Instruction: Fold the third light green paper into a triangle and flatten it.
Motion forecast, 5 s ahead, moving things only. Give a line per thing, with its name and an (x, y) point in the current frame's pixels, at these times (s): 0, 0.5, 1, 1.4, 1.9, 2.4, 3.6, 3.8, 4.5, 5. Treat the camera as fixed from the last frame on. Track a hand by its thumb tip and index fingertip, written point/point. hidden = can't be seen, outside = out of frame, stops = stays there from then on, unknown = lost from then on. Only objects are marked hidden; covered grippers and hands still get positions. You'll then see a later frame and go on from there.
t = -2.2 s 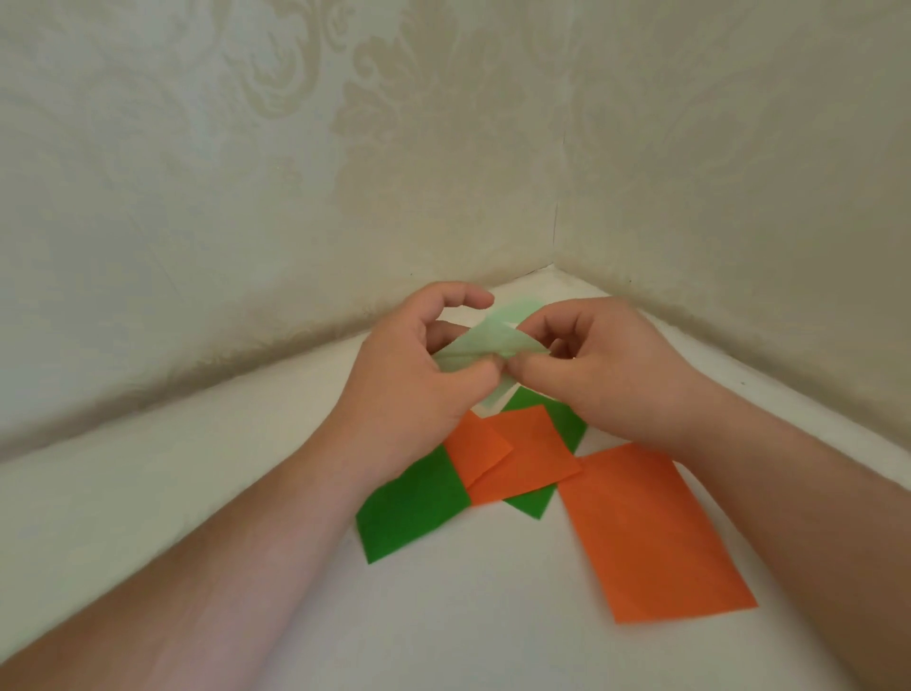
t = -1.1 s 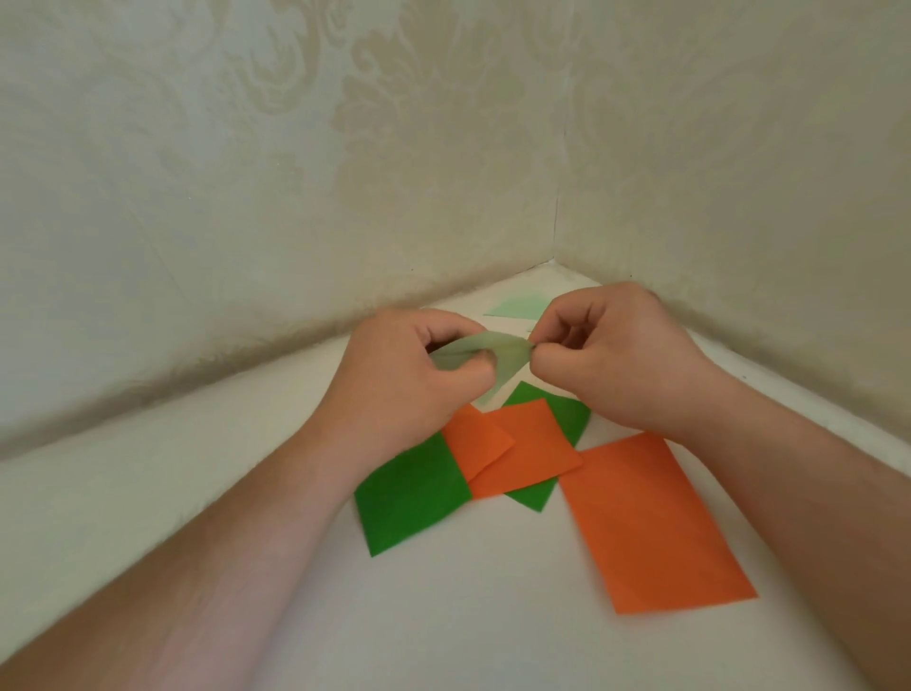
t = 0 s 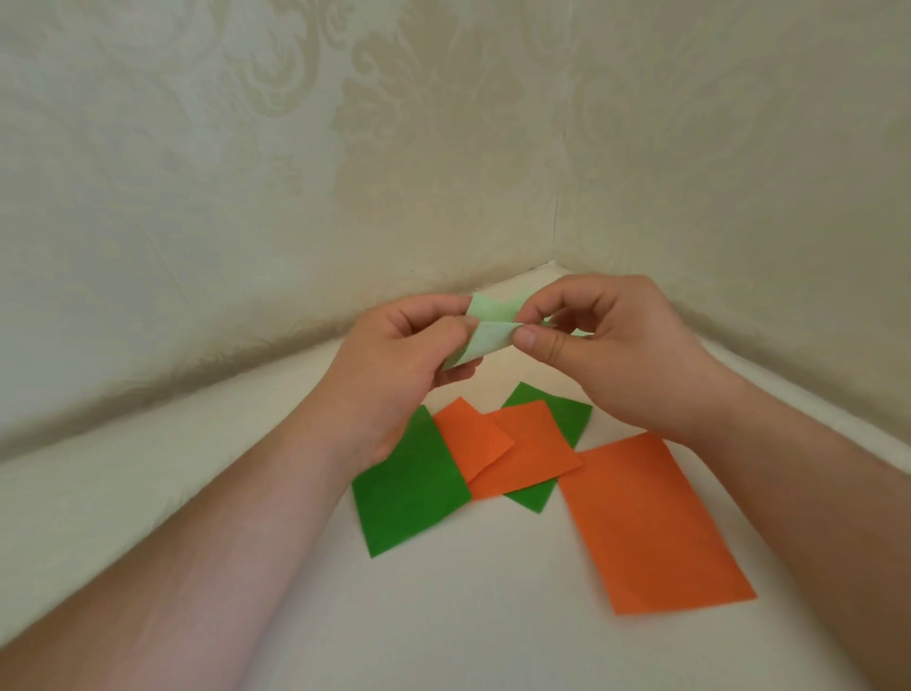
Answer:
light green paper: (488, 328) (503, 330) (510, 329) (510, 309) (512, 331) (505, 358) (518, 375) (521, 375) (510, 359) (502, 347)
left hand: (468, 328)/(496, 316) (491, 330)/(490, 314) (495, 355)/(497, 318) (494, 346)/(492, 311) (488, 328)/(495, 331) (502, 341)/(503, 343) (509, 355)/(509, 362) (509, 357)/(510, 365) (497, 343)/(499, 350) (492, 330)/(496, 336)
right hand: (513, 329)/(515, 327) (527, 320)/(528, 305) (539, 316)/(533, 305) (509, 331)/(512, 321) (512, 346)/(530, 364) (506, 365)/(528, 378) (518, 331)/(522, 344) (520, 332)/(529, 339) (510, 342)/(517, 350) (508, 342)/(515, 358)

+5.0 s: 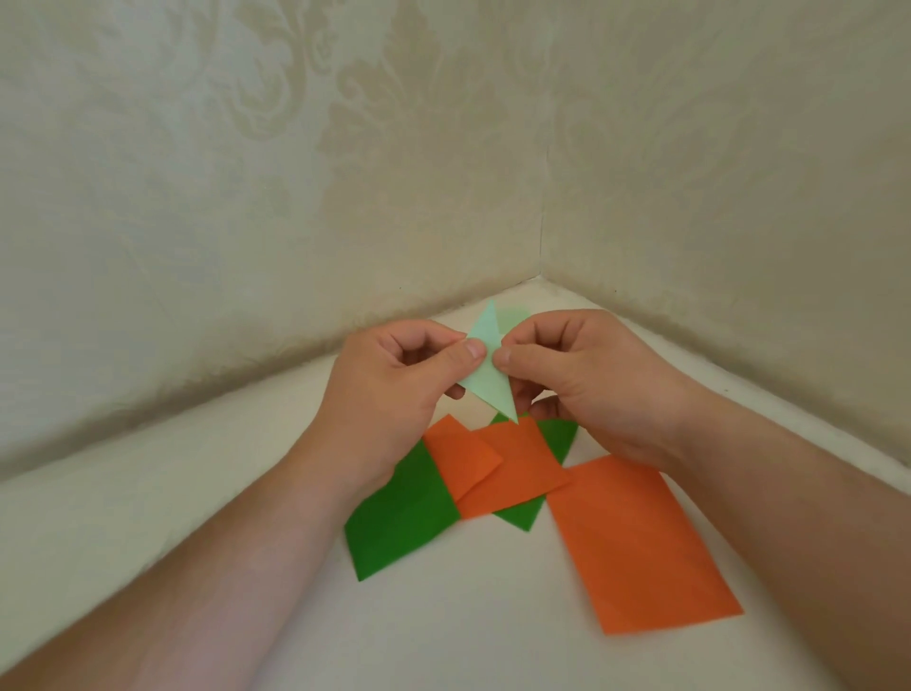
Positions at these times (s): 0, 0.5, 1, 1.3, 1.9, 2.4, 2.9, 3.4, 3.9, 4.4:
light green paper: (488, 365) (473, 344) (463, 337) (503, 368) (502, 383) (489, 372) (419, 305) (509, 310) (507, 381) (475, 332)
left hand: (478, 347)/(482, 354) (459, 333)/(464, 338) (450, 323)/(454, 331) (499, 353)/(488, 340) (483, 355)/(496, 360) (469, 346)/(480, 349) (371, 278)/(378, 277) (529, 391)/(511, 361) (495, 370)/(502, 369) (446, 330)/(451, 340)
right hand: (494, 359)/(501, 376) (491, 368)/(503, 388) (494, 358)/(520, 399) (503, 328)/(501, 334) (504, 357)/(502, 367) (512, 366)/(515, 376) (557, 335)/(557, 342) (516, 328)/(518, 346) (509, 366)/(508, 375) (550, 331)/(542, 335)

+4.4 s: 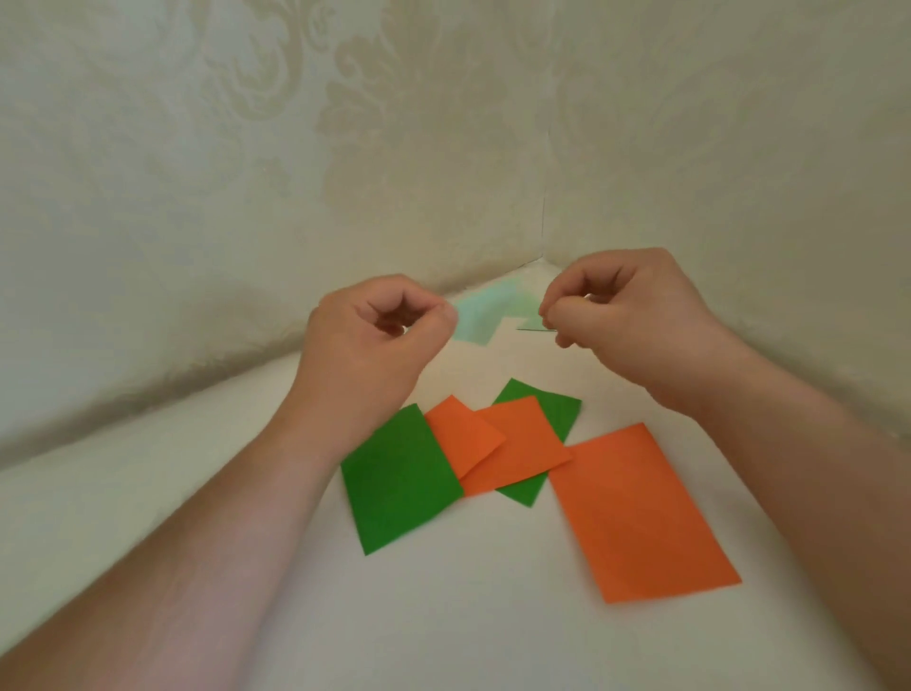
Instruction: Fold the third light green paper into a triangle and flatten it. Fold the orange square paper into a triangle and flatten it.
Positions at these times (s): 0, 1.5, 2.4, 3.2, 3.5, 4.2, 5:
light green paper: (477, 312) (493, 356) (486, 280) (468, 342) (467, 345) (466, 339) (463, 330)
left hand: (449, 311)/(454, 320) (483, 356)/(479, 356) (421, 299)/(433, 311) (444, 339)/(443, 337) (448, 344)/(454, 339) (473, 343)/(486, 370) (487, 351)/(497, 344)
right hand: (552, 310)/(544, 314) (504, 354)/(501, 358) (527, 320)/(527, 308) (540, 338)/(531, 332) (471, 387)/(484, 357) (479, 372)/(482, 335) (474, 379)/(480, 337)

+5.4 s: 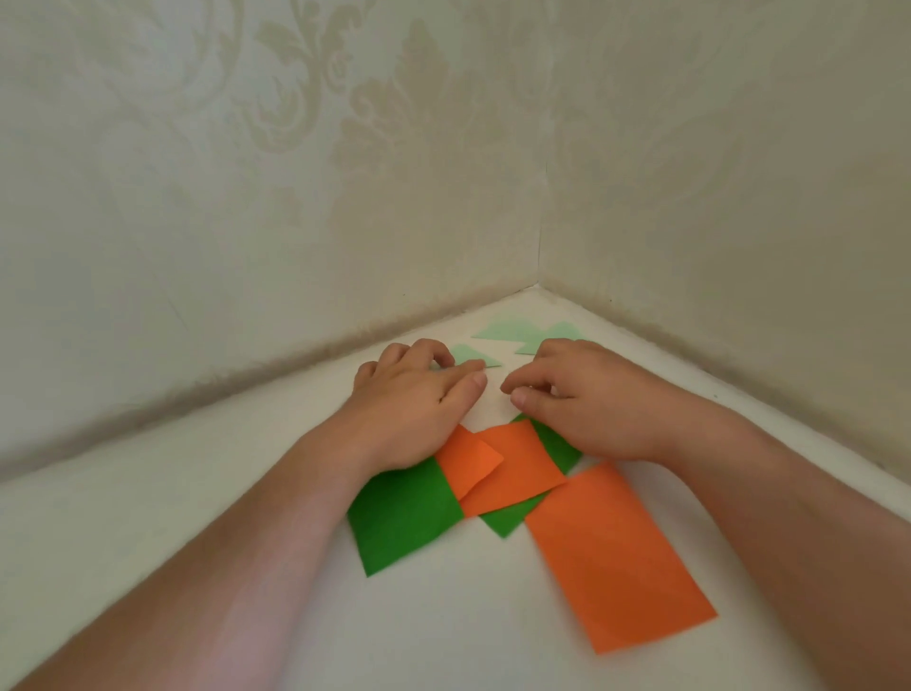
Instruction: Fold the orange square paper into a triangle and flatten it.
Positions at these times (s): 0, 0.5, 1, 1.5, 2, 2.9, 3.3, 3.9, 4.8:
small bright orange paper: (467, 460) (450, 456) (458, 433) (493, 368) (500, 353) (482, 329) (477, 342) (482, 354) (453, 327)
left hand: (480, 372)/(486, 359) (453, 367)/(469, 353) (470, 352)/(484, 351) (488, 376)/(482, 342) (489, 396)/(506, 366) (457, 397)/(479, 356) (474, 356)/(493, 350) (459, 357)/(476, 339) (426, 325)/(420, 302)
right hand: (509, 389)/(499, 393) (460, 463)/(522, 463) (473, 423)/(501, 438) (525, 327)/(526, 345) (532, 298)/(535, 308) (517, 319)/(532, 248) (523, 323)/(537, 241) (508, 376)/(492, 359) (524, 360)/(535, 339)

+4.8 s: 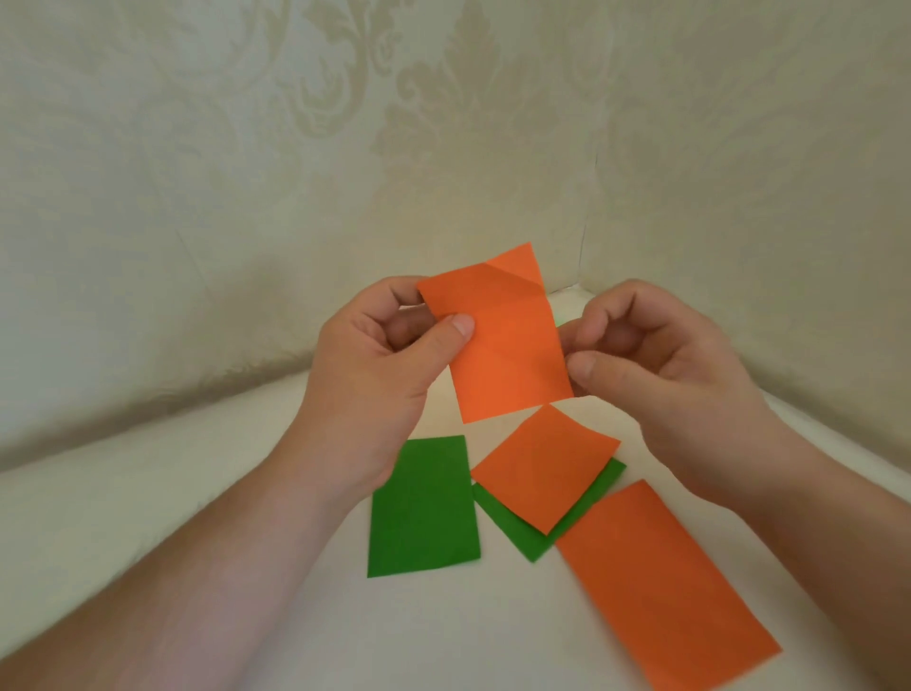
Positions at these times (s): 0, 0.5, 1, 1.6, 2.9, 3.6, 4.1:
small bright orange paper: (501, 333) (524, 337) (536, 325) (539, 344) (557, 346) (554, 398) (558, 386)
left hand: (467, 327)/(462, 302) (488, 350)/(483, 319) (450, 361)/(477, 300) (500, 353)/(502, 321) (513, 361)/(523, 334) (516, 386)/(547, 352) (519, 373)/(525, 313)
right hand: (574, 371)/(588, 350) (561, 348)/(562, 341) (545, 378)/(530, 335) (539, 396)/(529, 368) (546, 364)/(557, 382) (551, 388)/(544, 336) (558, 368)/(560, 333)

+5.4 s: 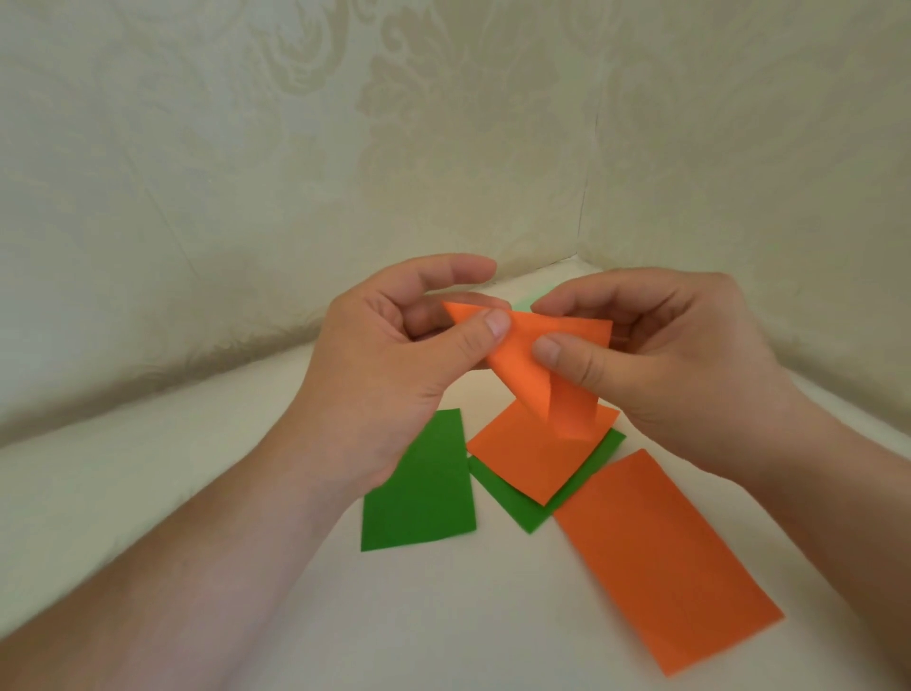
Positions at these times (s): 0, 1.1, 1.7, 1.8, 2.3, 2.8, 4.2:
small bright orange paper: (542, 358) (550, 350) (563, 382) (561, 383) (555, 376) (556, 375) (530, 291)
left hand: (504, 322)/(495, 271) (509, 338)/(498, 288) (525, 381)/(527, 372) (527, 380)/(528, 366) (529, 392)/(522, 374) (531, 374)/(531, 373) (512, 331)/(511, 333)
right hand: (547, 347)/(541, 315) (553, 317)/(558, 331) (532, 365)/(535, 311) (533, 369)/(533, 313) (529, 361)/(529, 297) (531, 348)/(536, 275) (529, 320)/(540, 345)

